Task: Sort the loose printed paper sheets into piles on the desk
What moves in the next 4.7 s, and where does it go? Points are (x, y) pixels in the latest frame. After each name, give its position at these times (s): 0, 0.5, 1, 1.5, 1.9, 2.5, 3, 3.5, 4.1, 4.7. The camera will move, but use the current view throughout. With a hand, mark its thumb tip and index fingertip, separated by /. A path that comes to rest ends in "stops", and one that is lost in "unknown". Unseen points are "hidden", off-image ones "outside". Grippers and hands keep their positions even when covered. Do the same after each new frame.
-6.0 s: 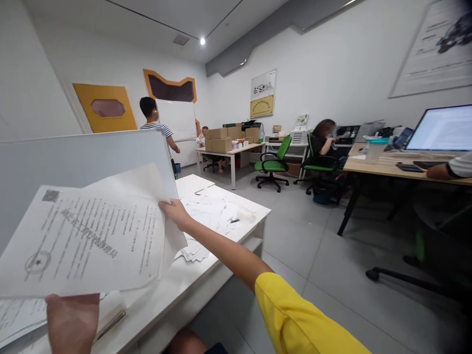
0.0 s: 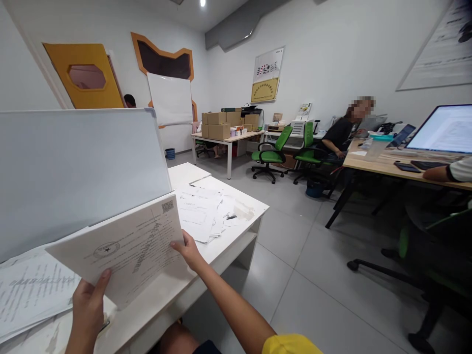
printed sheets with diagonal watermark and seal: (124, 250) (121, 250) (196, 218) (146, 252) (158, 312) (141, 353) outside (162, 298) (166, 246) (178, 238)
printed sheets with diagonal watermark and corner QR code: (35, 287) (35, 287) (35, 287) (35, 287) (35, 287) (35, 287) (35, 287) (35, 287) (35, 287) outside
cream stapler: (105, 319) (105, 319) (104, 322) (103, 326) (103, 330) hidden hidden (102, 332) outside outside
right hand: (170, 242)/(170, 232) (169, 242)/(169, 233) (173, 225)/(172, 220) (175, 247)/(174, 246) (196, 284)/(195, 285) (188, 301)/(188, 299) (185, 304)/(185, 303) (207, 272)/(207, 272) (184, 223)/(184, 212) (75, 309)/(76, 305)

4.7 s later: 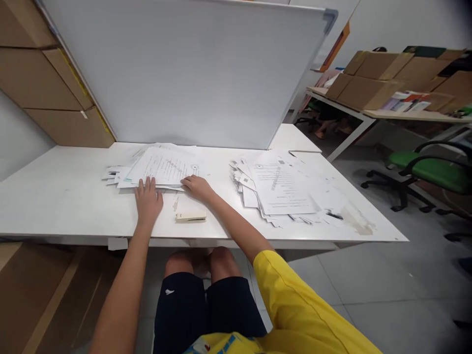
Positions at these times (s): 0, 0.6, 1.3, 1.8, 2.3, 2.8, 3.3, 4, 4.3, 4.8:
printed sheets with diagonal watermark and corner QR code: (162, 168) (171, 161) (250, 178) (250, 196) (250, 186) (243, 178) (248, 232) (239, 236) (241, 236) (277, 174)
cream stapler: (190, 217) (190, 217) (190, 217) (190, 217) (190, 217) (201, 215) (208, 213) stops
left hand: (160, 190)/(154, 178) (189, 178)/(183, 166) (221, 197)/(219, 189) (225, 187)/(221, 180) (220, 187)/(211, 183) (216, 183)/(210, 179) (207, 209)/(206, 202) (209, 210)/(209, 195) (210, 211)/(208, 195) (208, 211)/(203, 196)
right hand: (182, 186)/(181, 184) (205, 190)/(201, 187) (278, 188)/(271, 181) (282, 185)/(282, 186) (282, 187)/(280, 186) (272, 204)/(263, 197) (261, 240)/(257, 233) (258, 245)/(254, 237) (256, 244)/(251, 237) (298, 184)/(298, 179)

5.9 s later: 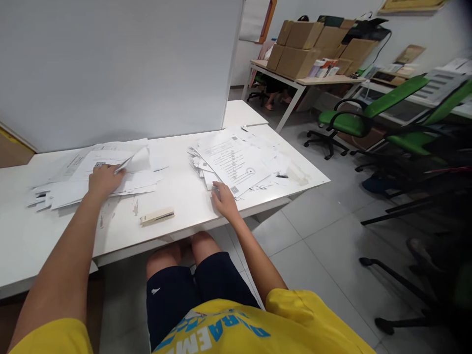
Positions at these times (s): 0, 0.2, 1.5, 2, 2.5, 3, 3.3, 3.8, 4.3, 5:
gray form and white QR slip bundle: (117, 163) (108, 159) (188, 196) (199, 203) (222, 205) (230, 206) (229, 209) (218, 210) (218, 216) (201, 217)
cream stapler: (157, 216) (157, 216) (157, 216) (157, 216) (157, 216) (157, 216) (157, 216) (157, 216) (167, 211) (169, 209)
left hand: (126, 168)/(118, 168) (119, 161)/(114, 169) (211, 212)/(217, 199) (233, 219)/(231, 206) (195, 226)/(181, 208) (205, 239)/(206, 224) (201, 245)/(208, 233) (174, 237)/(174, 223) (168, 214)/(168, 201) (169, 217)/(171, 203)
right hand: (214, 193)/(211, 183) (214, 192)/(210, 183) (234, 202)/(232, 199) (241, 208)/(234, 206) (260, 212)/(253, 203) (261, 207)/(256, 206) (262, 215)/(255, 203) (255, 216)/(251, 202) (254, 219)/(249, 205) (234, 217)/(234, 205)

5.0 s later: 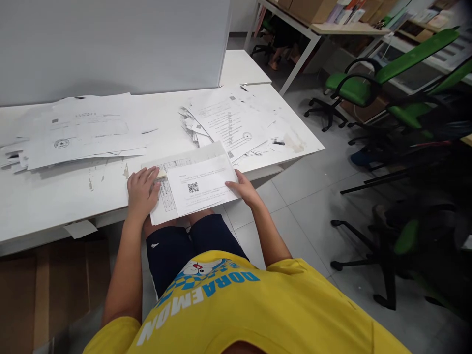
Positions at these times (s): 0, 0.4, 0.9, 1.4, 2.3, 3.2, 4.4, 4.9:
gray form and white QR slip bundle: (192, 182) (191, 182) (200, 170) (235, 128) stops
certificate sheets with round seal and QR code: (85, 129) (85, 129) (85, 129) (85, 129) (85, 129) (102, 110) (140, 154) (115, 155)
cream stapler: (158, 175) (158, 177) (155, 178) (147, 183) stops
left hand: (159, 182)/(160, 169) (160, 183)/(161, 170) (159, 184)/(158, 169) (101, 160)/(84, 143) (116, 148)/(106, 131) (120, 135)/(122, 128) (75, 152)/(52, 144) (79, 158)/(80, 160)
right hand: (225, 181)/(225, 171) (225, 181)/(225, 171) (234, 171)/(234, 158) (243, 146)/(262, 138) (245, 151)/(252, 142) (246, 151)/(248, 143) (186, 155)/(184, 148) (162, 148)/(166, 141)

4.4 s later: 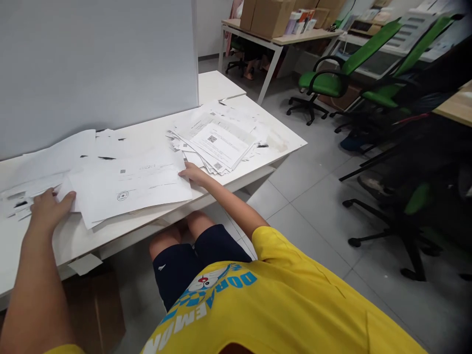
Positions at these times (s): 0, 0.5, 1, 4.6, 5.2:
certificate sheets with round seal and QR code: (133, 184) (106, 188) (47, 169) (191, 248) (201, 218)
left hand: (75, 191)/(54, 188) (79, 197)/(81, 197) (56, 197)/(41, 194) (162, 244)/(161, 239) (161, 216)/(159, 208)
right hand: (178, 175)/(176, 169) (156, 173)/(158, 165) (135, 150)/(146, 130) (230, 200)/(222, 208) (240, 207)/(240, 202)

